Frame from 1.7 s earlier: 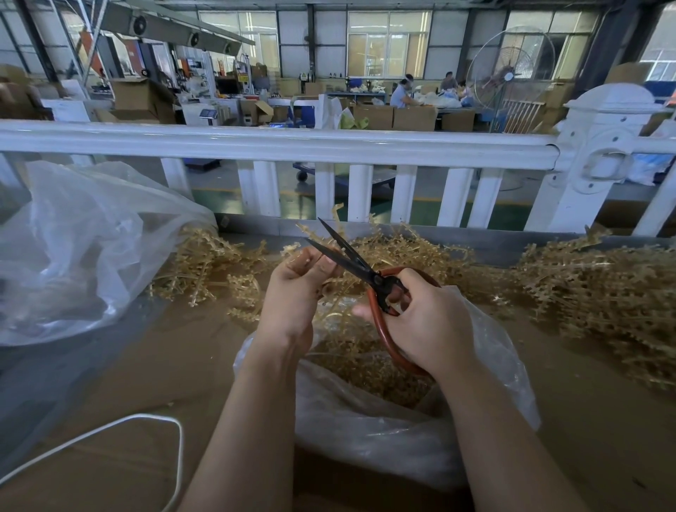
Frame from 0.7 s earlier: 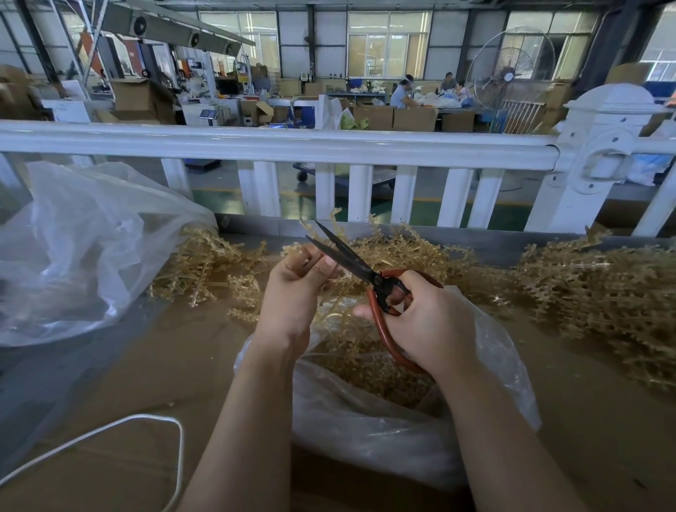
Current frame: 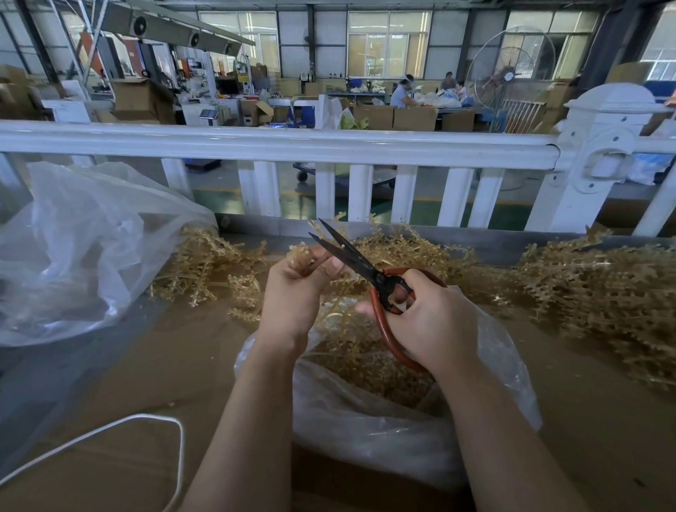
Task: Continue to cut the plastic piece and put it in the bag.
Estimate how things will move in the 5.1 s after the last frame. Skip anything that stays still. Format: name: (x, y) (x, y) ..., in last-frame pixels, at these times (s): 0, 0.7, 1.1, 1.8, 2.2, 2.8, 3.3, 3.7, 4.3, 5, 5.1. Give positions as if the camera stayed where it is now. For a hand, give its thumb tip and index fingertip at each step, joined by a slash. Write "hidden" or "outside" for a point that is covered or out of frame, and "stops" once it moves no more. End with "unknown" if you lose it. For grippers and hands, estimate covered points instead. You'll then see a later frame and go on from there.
red-handled scissors: (380, 280) (381, 281) (379, 288) (394, 269) (390, 270) (378, 284) stops
gold plastic sprig: (334, 260) (336, 260) (338, 258) (366, 272) (359, 270) (341, 277) stops
left hand: (341, 261)/(346, 256) (340, 262)/(345, 254) (331, 257)/(335, 260) (368, 283)/(368, 279) (358, 269)/(357, 272) (334, 273)/(343, 265) (343, 270)/(348, 271) (340, 270)/(341, 267) (340, 258)/(346, 263) (337, 261)/(349, 266) (338, 261)/(349, 267)
right hand: (355, 302)/(390, 296) (357, 303)/(391, 299) (354, 308)/(382, 311) (370, 285)/(380, 297) (368, 290)/(378, 295) (351, 312)/(381, 292) (353, 303)/(389, 295) (353, 302)/(384, 292) (355, 305)/(383, 290) (349, 311)/(374, 289) (350, 310)/(375, 289)

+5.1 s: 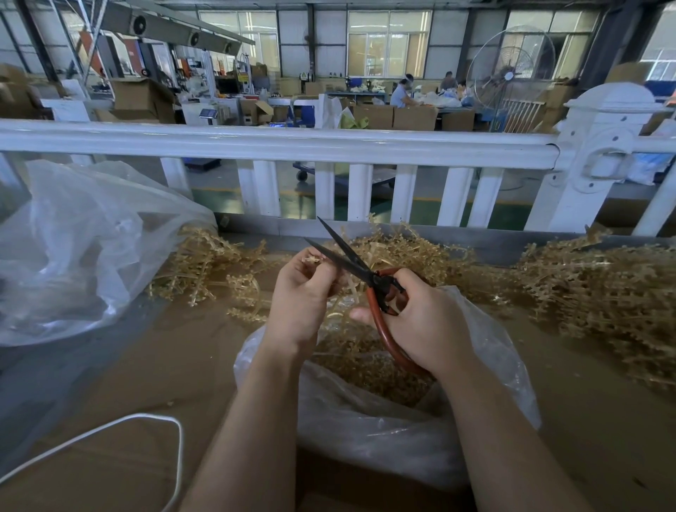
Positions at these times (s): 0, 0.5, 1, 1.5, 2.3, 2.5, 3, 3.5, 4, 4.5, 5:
red-handled scissors: (376, 280) (378, 280) (378, 281) (378, 283) (377, 282) (378, 281) (379, 280) (387, 271) (419, 254) (412, 258) (383, 279)
gold plastic sprig: (343, 274) (344, 274) (343, 274) (342, 275) (339, 276) (340, 276) (340, 276) (358, 273) (376, 263) (357, 253) (337, 243)
left hand: (337, 261)/(348, 266) (343, 257)/(353, 264) (342, 261)/(344, 264) (334, 257)/(340, 259) (329, 257)/(338, 256) (327, 257)/(337, 255) (327, 257)/(337, 254) (337, 257)/(344, 256) (377, 282)/(375, 290) (350, 262)/(355, 266) (334, 251)/(336, 249)
right hand: (349, 310)/(374, 288) (351, 309)/(378, 292) (351, 311)/(378, 296) (350, 310)/(373, 289) (350, 310)/(372, 294) (351, 309)/(374, 294) (352, 308)/(376, 291) (361, 288)/(374, 300) (392, 267)/(392, 282) (384, 267)/(392, 282) (352, 303)/(375, 290)

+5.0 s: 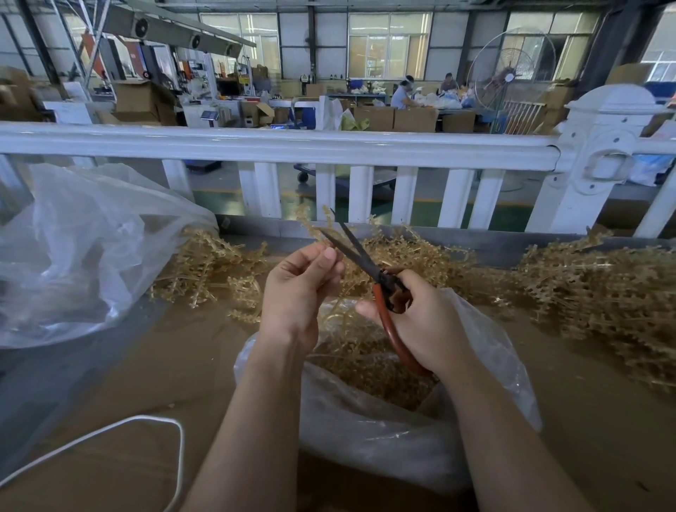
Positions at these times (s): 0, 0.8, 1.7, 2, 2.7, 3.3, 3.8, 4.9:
red-handled scissors: (384, 282) (380, 282) (380, 280) (382, 279) (381, 280) (401, 261) (400, 262) (380, 279)
gold plastic sprig: (338, 245) (337, 238) (336, 237) (342, 239) (340, 240) (370, 258) (372, 263) (345, 247)
left hand: (336, 253)/(337, 251) (335, 256)/(339, 250) (337, 256)/(340, 248) (343, 260)/(349, 253) (342, 261)/(346, 253) (375, 274)/(374, 271) (371, 268)/(373, 274) (334, 259)/(343, 262)
right hand: (354, 305)/(376, 293) (353, 308)/(377, 294) (355, 304)/(381, 293) (356, 302)/(388, 291) (357, 301)/(388, 294) (376, 275)/(381, 286) (379, 284)/(383, 288) (354, 303)/(385, 290)

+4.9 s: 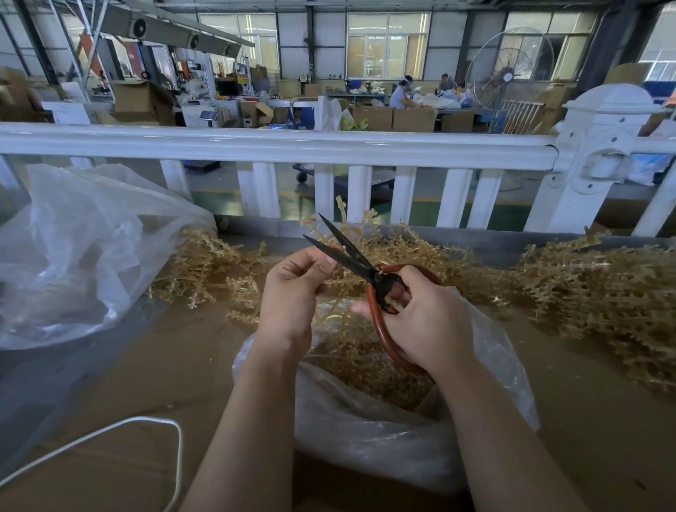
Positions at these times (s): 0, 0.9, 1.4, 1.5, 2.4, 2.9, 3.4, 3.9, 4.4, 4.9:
red-handled scissors: (378, 279) (376, 280) (376, 279) (376, 279) (378, 281) (378, 280) (378, 279) (378, 280) (388, 269) (399, 260)
gold plastic sprig: (342, 247) (336, 248) (337, 247) (337, 247) (337, 247) (335, 247) (333, 245) (334, 246) (356, 259) (371, 263)
left hand: (332, 259)/(340, 262) (331, 257)/(339, 264) (331, 256)/(338, 253) (332, 254)/(337, 253) (331, 257)/(337, 258) (329, 255)/(339, 251) (330, 255)/(337, 254) (332, 257)/(335, 258) (354, 262)/(358, 262) (371, 272)/(375, 272)
right hand: (352, 303)/(383, 290) (349, 303)/(382, 292) (352, 302)/(381, 294) (351, 302)/(383, 294) (353, 301)/(382, 290) (354, 300)/(384, 292) (354, 298)/(390, 303) (356, 300)/(389, 302) (366, 280)/(377, 290) (375, 277)/(378, 283)

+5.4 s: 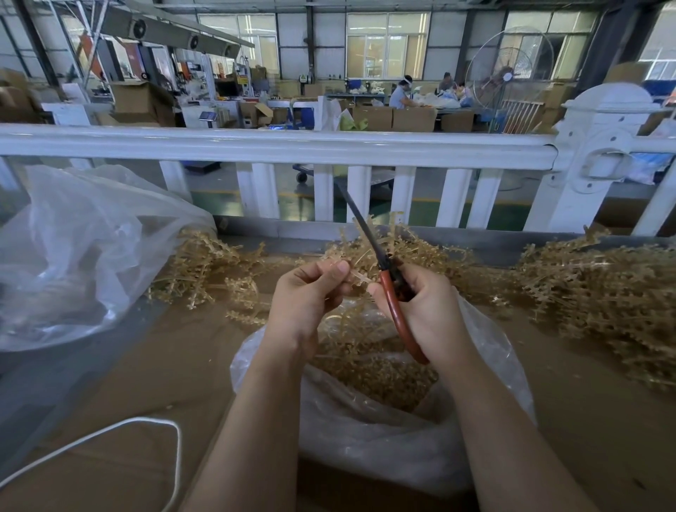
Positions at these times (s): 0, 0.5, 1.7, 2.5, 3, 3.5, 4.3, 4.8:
red-handled scissors: (387, 268) (375, 279) (374, 281) stops
gold plastic sprig: (361, 268) (341, 271) stops
left hand: (348, 268)/(352, 271) (332, 265)/(338, 270) (333, 264)/(337, 273) (332, 265)/(335, 273) (337, 261)/(341, 270) (340, 266)/(343, 271) (330, 253)/(333, 244) (325, 258)/(330, 257)
right hand: (362, 288)/(376, 288) (344, 307)/(380, 289) (350, 299)/(385, 294) (347, 300)/(382, 294) (351, 303)/(381, 294) (348, 305)/(379, 288) (354, 302)/(385, 299) (351, 309)/(370, 294)

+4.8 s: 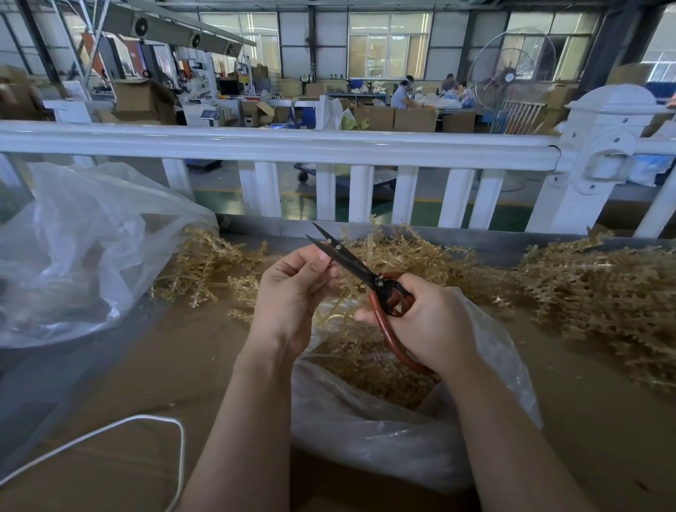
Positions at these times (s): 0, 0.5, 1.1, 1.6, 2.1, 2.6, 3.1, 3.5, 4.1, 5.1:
red-handled scissors: (380, 284) (378, 284) (380, 277) (379, 279) (379, 279) (379, 279) (379, 279) (380, 279) (380, 278) (408, 260)
left hand: (330, 256)/(336, 256) (328, 256)/(333, 257) (339, 258)/(342, 264) (336, 264)/(344, 258) (336, 259)/(343, 260) (335, 261)/(343, 256) (336, 259)/(338, 259) (339, 261)/(345, 259) (339, 256)/(344, 257) (324, 252)/(323, 247)
right hand: (356, 308)/(375, 293) (355, 312)/(375, 292) (362, 300)/(383, 286) (359, 298)/(387, 291) (361, 295)/(380, 286) (359, 297)/(385, 291) (363, 295)/(382, 289) (366, 292)/(385, 288) (362, 296)/(379, 286) (377, 279)/(382, 287)

